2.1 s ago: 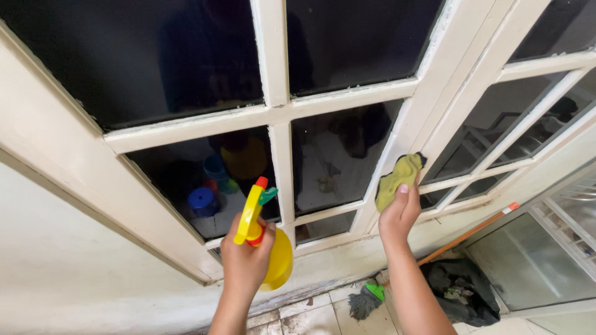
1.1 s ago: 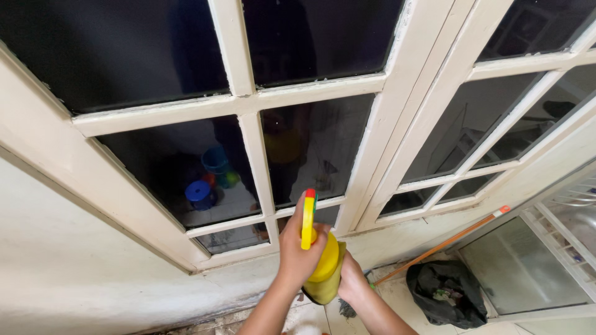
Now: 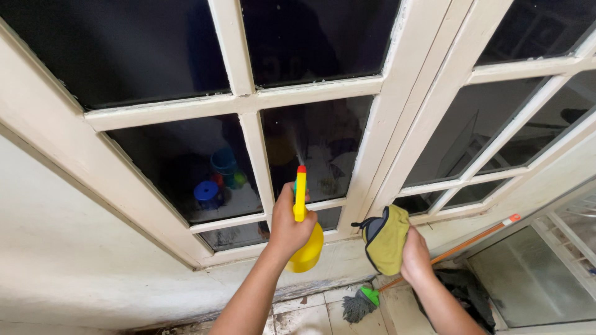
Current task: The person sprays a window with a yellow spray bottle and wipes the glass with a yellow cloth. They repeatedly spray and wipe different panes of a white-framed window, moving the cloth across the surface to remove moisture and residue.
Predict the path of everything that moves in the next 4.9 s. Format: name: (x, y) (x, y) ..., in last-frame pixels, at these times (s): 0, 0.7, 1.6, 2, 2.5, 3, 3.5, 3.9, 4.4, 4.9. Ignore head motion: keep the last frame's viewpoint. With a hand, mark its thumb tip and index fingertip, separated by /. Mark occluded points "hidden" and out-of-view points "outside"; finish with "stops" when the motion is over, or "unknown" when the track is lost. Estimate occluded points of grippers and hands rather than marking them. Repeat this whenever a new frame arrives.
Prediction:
yellow spray bottle: (304, 227) (351, 221) (329, 251) (311, 257) (261, 268) (233, 249) (210, 226) (184, 229) (194, 260) (219, 277)
yellow cloth with dark trim: (386, 239) (406, 257) (396, 253) (370, 252) (351, 273) (327, 277) (329, 279) (326, 278) (323, 280) (331, 284)
left hand: (310, 211)/(305, 189) (361, 203)/(358, 183) (332, 234)/(329, 216) (314, 241)/(311, 222) (263, 252)/(260, 234) (240, 236)/(236, 215) (215, 213)/(208, 194) (183, 215)/(174, 192) (194, 241)/(186, 223) (222, 257)/(217, 243)
right hand: (409, 224)/(392, 216) (433, 245)/(415, 234) (420, 238)/(403, 229) (394, 232)/(376, 229) (369, 254)/(352, 251) (343, 254)/(328, 254) (345, 256)/(330, 256) (341, 255)/(327, 256) (337, 257)/(323, 258) (346, 260)/(333, 259)

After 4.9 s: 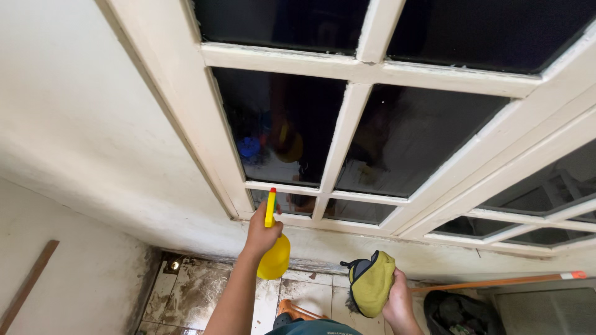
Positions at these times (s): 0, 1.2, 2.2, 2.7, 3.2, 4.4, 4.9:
yellow spray bottle: (273, 242) (344, 263) (322, 251) (313, 223) (283, 209) (270, 198) (303, 202)
yellow cloth with dark trim: (371, 284) (392, 294) (389, 306) (364, 302) (364, 296) (353, 291) (360, 298)
left hand: (279, 223)/(278, 209) (352, 255)/(363, 228) (329, 239)/(329, 215) (321, 213)/(321, 189) (287, 193)/(283, 170) (276, 182)/(271, 158) (313, 191)/(316, 168)
right hand: (394, 267)/(379, 261) (418, 280)/(400, 272) (409, 288)/(392, 283) (384, 282)/(367, 278) (385, 278)/(367, 274) (374, 274)/(356, 269) (381, 281)/(364, 275)

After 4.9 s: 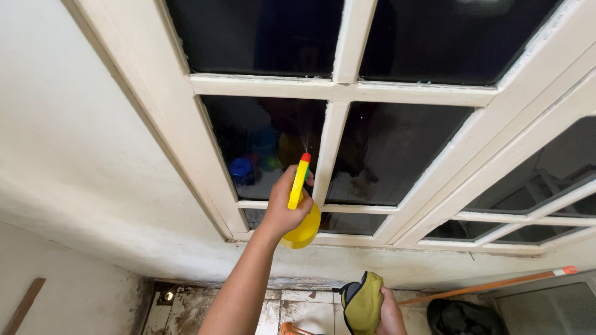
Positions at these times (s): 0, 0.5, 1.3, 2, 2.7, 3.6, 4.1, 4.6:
yellow spray bottle: (301, 208) (317, 217) (295, 250) (283, 263) (292, 267) (348, 273) (378, 273) (391, 276)
yellow cloth with dark trim: (362, 303) (332, 278) (319, 298) (335, 303) (350, 316) (366, 329) (380, 333) (403, 331)
left hand: (309, 197)/(311, 175) (323, 206)/(328, 176) (300, 234)/(287, 206) (289, 248)/(275, 222) (295, 250)/(281, 228) (360, 268)/(361, 235) (392, 270)/(397, 239) (405, 270)/(407, 241)
right hand: (381, 284)/(364, 280) (351, 255)/(334, 252) (326, 266)/(312, 270) (347, 275)/(332, 277) (365, 290)/(350, 289) (387, 307)/(368, 306) (397, 311)/(381, 308) (426, 312)/(410, 307)

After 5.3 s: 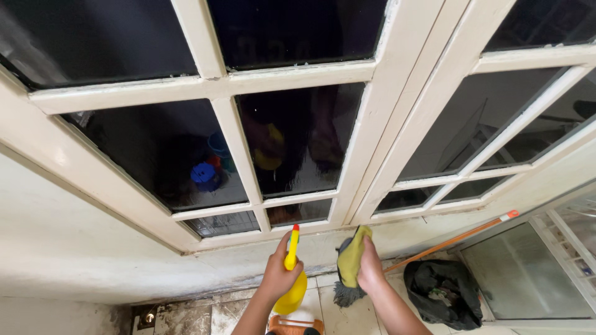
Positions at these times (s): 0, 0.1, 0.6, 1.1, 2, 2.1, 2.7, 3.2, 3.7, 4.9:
yellow spray bottle: (292, 275) (282, 281) (247, 276) (233, 277) (233, 269) (232, 269) (233, 270) (231, 274) (227, 276) (240, 274)
yellow cloth with dark trim: (352, 256) (352, 234) (331, 115) (328, 112) (301, 147) (312, 142) (272, 134) (265, 127) (264, 123) (308, 151)
left hand: (299, 264)/(291, 231) (290, 268)/(281, 235) (253, 263)/(241, 230) (237, 268)/(227, 238) (237, 258)/(226, 229) (234, 258)/(224, 229) (237, 258)/(226, 228) (234, 263)/(222, 233) (231, 265)/(219, 235) (244, 261)/(235, 231)
right hand: (368, 237)/(354, 235) (367, 219)/(356, 213) (304, 125)/(316, 96) (296, 118)/(312, 98) (276, 151)/(287, 143) (288, 145)/(300, 141) (245, 142)/(251, 127) (239, 134)/(245, 119) (240, 129)/(240, 115) (286, 159)/(294, 154)

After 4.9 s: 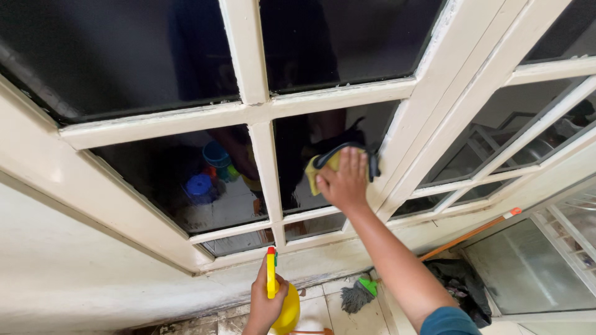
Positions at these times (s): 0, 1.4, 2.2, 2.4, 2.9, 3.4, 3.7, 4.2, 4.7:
yellow spray bottle: (281, 297) (287, 297) (292, 299) (301, 300) (314, 301) (298, 297) (289, 298) (277, 304) (265, 300)
yellow cloth with dark trim: (341, 166) (339, 156) (365, 144) (356, 136) (372, 135) (366, 136) (360, 138) (331, 147) (317, 147)
left hand: (284, 283)/(271, 252) (290, 284)/(276, 253) (294, 291)/(279, 259) (303, 291)/(287, 260) (314, 296)/(300, 263) (299, 291)/(287, 258) (292, 296)/(280, 260) (279, 297)/(266, 262) (266, 289)/(251, 258)
right hand: (320, 175)/(325, 169) (316, 164)/(322, 151) (335, 152)/(353, 139) (327, 146)/(344, 127) (338, 142)/(369, 113) (333, 142)/(369, 113) (330, 144)/(365, 117) (307, 145)/(328, 126) (291, 154)/(299, 129)

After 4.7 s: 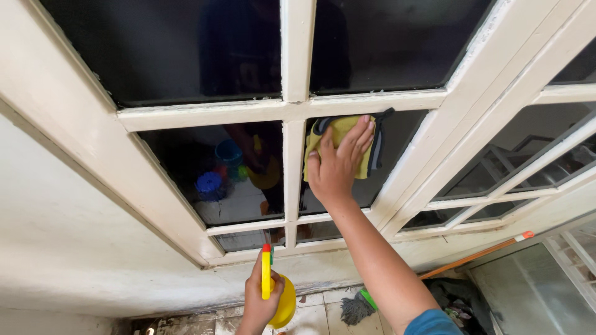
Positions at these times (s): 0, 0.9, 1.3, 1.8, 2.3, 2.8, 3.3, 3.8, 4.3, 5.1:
yellow spray bottle: (277, 290) (268, 295) (261, 296) (259, 299) (260, 299) stops
yellow cloth with dark trim: (343, 146) (339, 149) (339, 145) (362, 147) (372, 157) (340, 144) (346, 162) (345, 165) (340, 161) (349, 167)
left hand: (278, 280)/(266, 249) (270, 285)/(257, 252) (264, 287)/(251, 254) (262, 289)/(250, 256) (261, 288)/(250, 256) (264, 291)/(252, 257) stops
right hand: (318, 151)/(328, 128) (319, 160)/(320, 137) (318, 149)/(326, 129) (340, 139)/(364, 126) (343, 155)/(366, 146) (311, 145)/(320, 124) (325, 162)/(333, 146) (319, 166)/(332, 146) (313, 164)/(325, 143) (323, 169)/(340, 147)

